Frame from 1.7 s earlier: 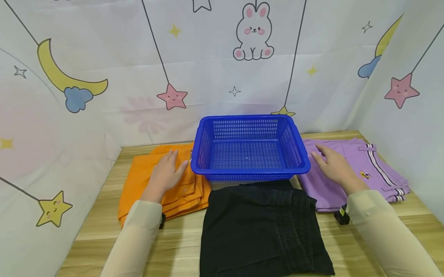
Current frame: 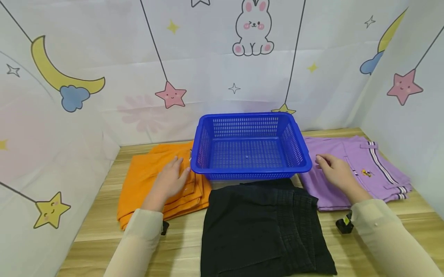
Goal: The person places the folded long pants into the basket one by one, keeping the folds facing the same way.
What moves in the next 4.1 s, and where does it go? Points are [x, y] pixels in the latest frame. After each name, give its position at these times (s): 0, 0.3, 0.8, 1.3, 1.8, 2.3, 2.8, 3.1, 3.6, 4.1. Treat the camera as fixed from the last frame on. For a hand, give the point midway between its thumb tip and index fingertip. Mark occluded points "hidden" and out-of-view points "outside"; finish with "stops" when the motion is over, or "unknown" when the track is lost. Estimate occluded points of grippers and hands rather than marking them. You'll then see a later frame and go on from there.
left hand: [183, 161] [183, 163] [184, 166] [183, 167] [184, 169] [185, 169] [186, 171] stops
right hand: [312, 155] [311, 156] [312, 157] [312, 159] [311, 162] [309, 164] [308, 166] [308, 166] stops

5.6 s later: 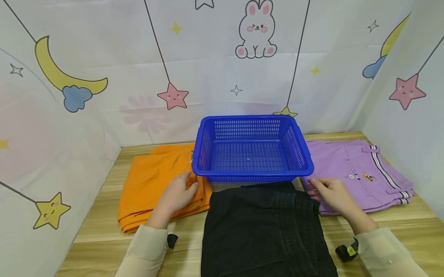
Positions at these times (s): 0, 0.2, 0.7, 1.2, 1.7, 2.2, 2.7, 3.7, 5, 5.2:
left hand: [191, 176] [192, 176] [193, 177] [194, 178] [197, 179] [200, 181] [201, 184] [206, 191] [212, 201] [213, 202]
right hand: [304, 179] [303, 180] [300, 183] [297, 184] [294, 187] [290, 192] stops

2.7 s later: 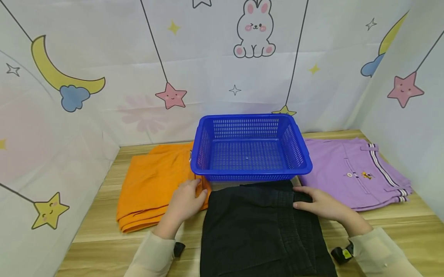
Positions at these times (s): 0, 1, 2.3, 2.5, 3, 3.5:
left hand: [200, 183] [205, 190] [211, 200] stops

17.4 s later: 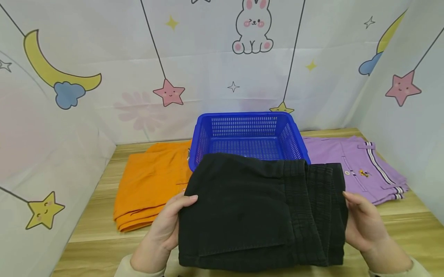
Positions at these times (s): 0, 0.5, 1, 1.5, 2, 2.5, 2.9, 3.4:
folded black pants: [262, 213] [261, 209] [261, 205] [261, 203] [261, 200] [261, 197] [261, 195] [261, 192]
left hand: [197, 191] [195, 191] [193, 189] [192, 189] [190, 189] [191, 188] [194, 185] [193, 183]

